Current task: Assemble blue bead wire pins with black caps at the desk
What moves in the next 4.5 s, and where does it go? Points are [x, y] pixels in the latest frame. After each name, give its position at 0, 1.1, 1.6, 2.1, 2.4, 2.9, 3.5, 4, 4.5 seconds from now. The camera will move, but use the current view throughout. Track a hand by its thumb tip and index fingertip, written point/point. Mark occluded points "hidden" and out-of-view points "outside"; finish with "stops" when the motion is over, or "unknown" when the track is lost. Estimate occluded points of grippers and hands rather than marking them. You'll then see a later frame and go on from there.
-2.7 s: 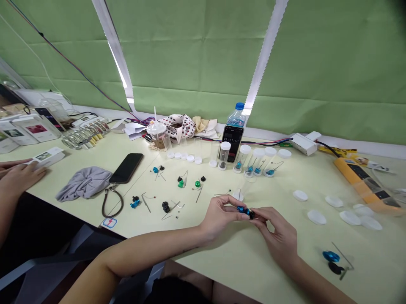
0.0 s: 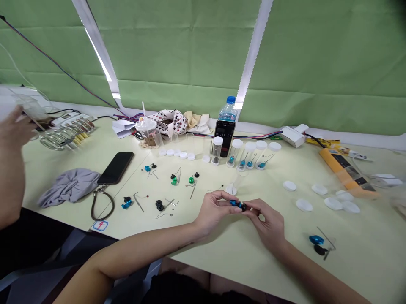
blue bead pin with black cap: [238, 204] [230, 198] [227, 197] [227, 196] [225, 191] stops
left hand: [242, 211]/[237, 201] [235, 205]/[230, 192] [230, 206]/[225, 192] [229, 204]/[226, 191] [227, 199]/[224, 186] [231, 200]/[226, 188] stops
right hand: [246, 210]/[243, 206] [188, 274]/[190, 262] [187, 248]/[193, 236] [186, 278]/[191, 267] outside [233, 202]/[233, 192] [234, 203]/[232, 197] [237, 199]/[234, 193] [236, 200]/[233, 193]

